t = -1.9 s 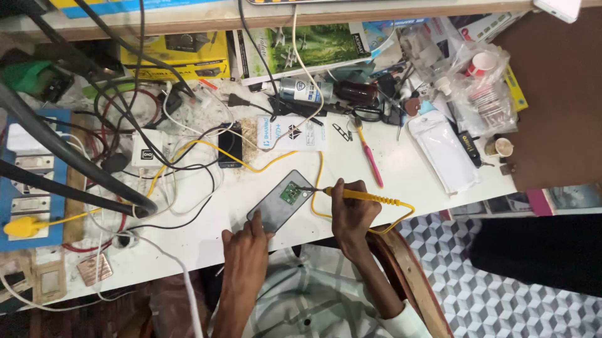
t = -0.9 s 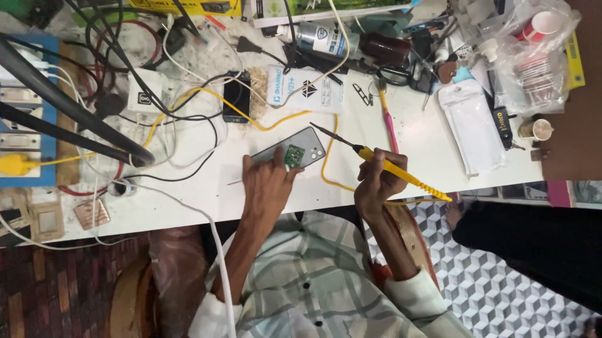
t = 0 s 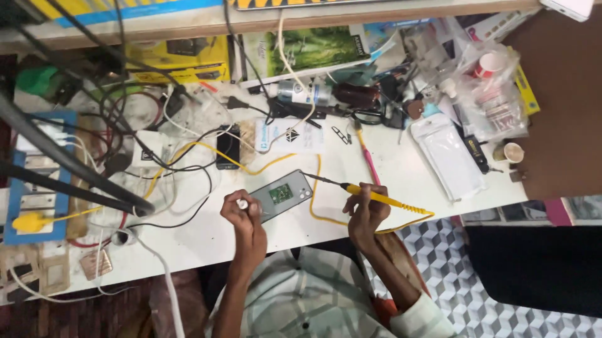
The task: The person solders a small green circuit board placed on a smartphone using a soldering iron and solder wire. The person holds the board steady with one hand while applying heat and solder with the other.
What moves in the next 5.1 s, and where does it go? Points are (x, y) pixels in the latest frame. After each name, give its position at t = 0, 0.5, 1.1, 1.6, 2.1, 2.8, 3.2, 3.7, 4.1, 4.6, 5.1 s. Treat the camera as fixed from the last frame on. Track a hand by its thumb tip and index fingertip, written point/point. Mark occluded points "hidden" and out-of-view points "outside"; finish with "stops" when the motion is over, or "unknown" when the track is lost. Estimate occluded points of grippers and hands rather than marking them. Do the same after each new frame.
yellow soldering iron: (367, 193) (367, 194) (361, 201) (359, 199) (357, 196) (355, 198) stops
thin screwdriver with white cap: (242, 204) (234, 221) (244, 208) (253, 197) (267, 200) (264, 205) (255, 212) (254, 212) (253, 213) (250, 212) (248, 212)
left hand: (256, 207)/(243, 195) (239, 216)/(231, 198) (258, 222)/(255, 194) (256, 195)/(237, 180) (273, 207)/(263, 174) (266, 211)/(250, 180) (261, 213)/(241, 191) (260, 214)/(240, 192) (259, 217)/(238, 192) (255, 219)/(236, 191) (254, 217)/(236, 191)
right hand: (366, 189)/(361, 190) (372, 189)/(364, 187) (370, 192)/(361, 197) (367, 190)/(357, 194) (366, 188)/(357, 192) (359, 189)/(354, 195) (356, 190)/(350, 198) (356, 190)/(350, 198) (356, 190)/(350, 199) (357, 190)/(348, 198) (362, 195)/(355, 198)

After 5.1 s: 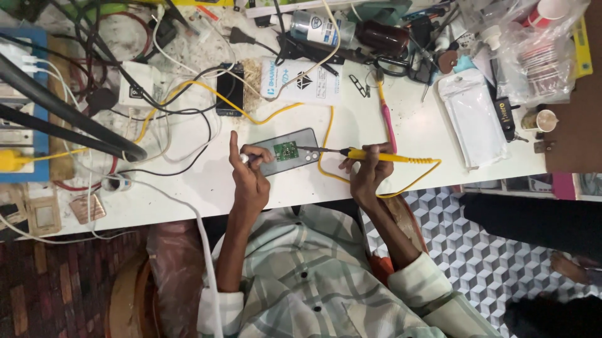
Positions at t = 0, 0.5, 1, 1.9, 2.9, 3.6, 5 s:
thin screwdriver with white cap: (247, 158) (246, 162) (249, 163) (251, 165) (252, 169) (253, 171) (257, 184)
left hand: (255, 163)/(234, 133) (254, 164)/(235, 138) (257, 164)/(238, 138) (258, 165)/(243, 140) (259, 172)/(238, 144) (262, 177)/(233, 148) (264, 183)/(244, 160)

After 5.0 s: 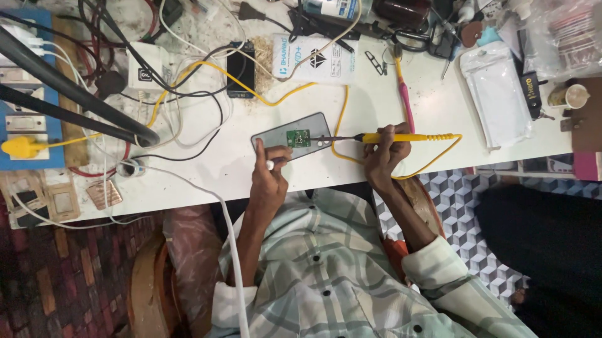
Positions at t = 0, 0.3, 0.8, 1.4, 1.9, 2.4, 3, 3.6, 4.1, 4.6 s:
yellow soldering iron: (382, 138) (379, 139) (373, 143) (371, 145) (372, 148) (369, 149) (374, 152) (369, 163) (364, 148) (387, 149)
thin screwdriver with white cap: (272, 164) (274, 170) (270, 168) (267, 167) (269, 167) (274, 173) (267, 170) (286, 163) (279, 162) (280, 170)
left hand: (279, 164)/(258, 139) (278, 168)/(257, 145) (277, 166)/(252, 142) (275, 162)/(250, 141) (276, 162)/(251, 142) (282, 168)/(263, 146) (274, 169)/(250, 144) (283, 168)/(277, 136) (285, 164)/(268, 139) (284, 168)/(270, 143)
right hand: (391, 127)/(382, 133) (391, 133)/(384, 135) (381, 135)/(376, 139) (378, 137)/(375, 141) (378, 141)/(375, 144) (380, 140)/(375, 143) (379, 143)/(378, 146) (361, 152)/(361, 154) (353, 140)/(353, 137) (399, 143)/(390, 143)

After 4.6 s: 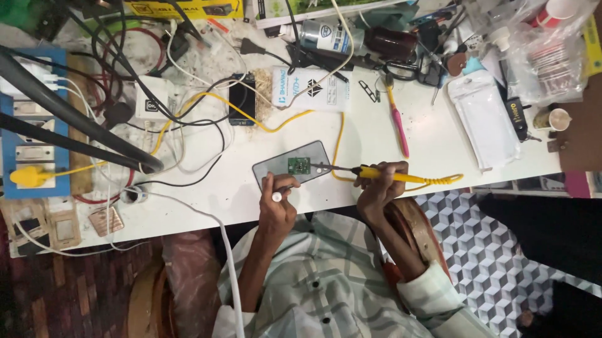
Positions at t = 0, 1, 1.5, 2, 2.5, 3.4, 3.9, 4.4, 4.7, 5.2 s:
yellow soldering iron: (380, 174) (381, 176) (386, 170) (382, 170) (393, 166) (369, 175) (367, 176) (371, 173) (371, 174) (380, 174)
thin screwdriver with white cap: (278, 195) (235, 180) (294, 174) (296, 177) (286, 161) (267, 167) (257, 163) (263, 171) (272, 176) (273, 178)
left hand: (282, 193)/(269, 169) (298, 197)/(289, 160) (294, 179)/(294, 169) (288, 177)/(296, 163) (289, 176)/(283, 156) (272, 167)/(276, 164) (271, 164)/(269, 161) (271, 169)/(270, 165) (280, 174)/(278, 169) (280, 176)/(278, 171)
right hand: (391, 169)/(383, 169) (398, 168)/(393, 166) (394, 164)/(392, 162) (393, 164)/(392, 161) (407, 163)/(401, 161) (377, 167)/(373, 172) (374, 167)/(370, 173) (379, 166)/(376, 169) (376, 167)/(373, 169) (390, 170)/(385, 171)

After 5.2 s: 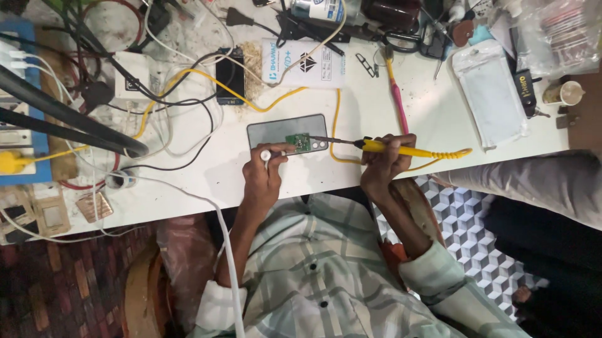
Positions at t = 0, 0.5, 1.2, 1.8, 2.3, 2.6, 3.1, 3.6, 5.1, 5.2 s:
yellow soldering iron: (385, 147) (381, 143) (381, 147) (371, 136) (355, 116) (365, 135) (383, 151) (377, 151) (388, 142) (386, 143)
right hand: (396, 143)/(390, 144) (391, 135)/(388, 138) (386, 141)/(382, 144) (355, 129)/(356, 129) (325, 119)/(336, 118) (350, 134)/(356, 133) (387, 143)/(388, 146) (378, 144)/(379, 149) (398, 131)/(383, 137) (398, 132)/(382, 139)

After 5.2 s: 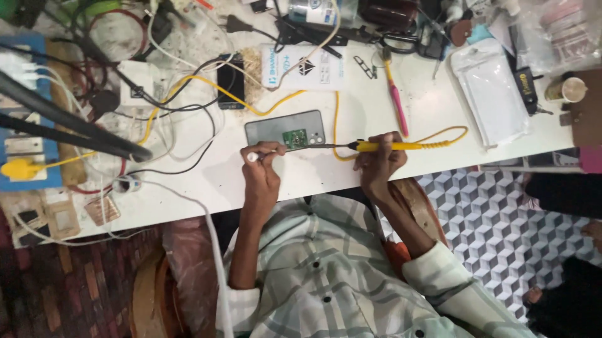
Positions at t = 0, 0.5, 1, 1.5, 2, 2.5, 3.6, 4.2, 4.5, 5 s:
yellow soldering iron: (378, 146) (375, 147) (374, 147) (378, 145) (374, 147) (372, 144) (374, 146) (363, 143) (356, 142) (352, 159)
right hand: (390, 136)/(375, 143) (385, 137)/(372, 145) (385, 137)/(373, 146) (391, 134)/(376, 142) (387, 135)/(372, 141) (384, 135)/(370, 141) (384, 134)/(373, 141) (359, 131)/(361, 141) (343, 132)/(344, 134) (337, 151)/(333, 142)

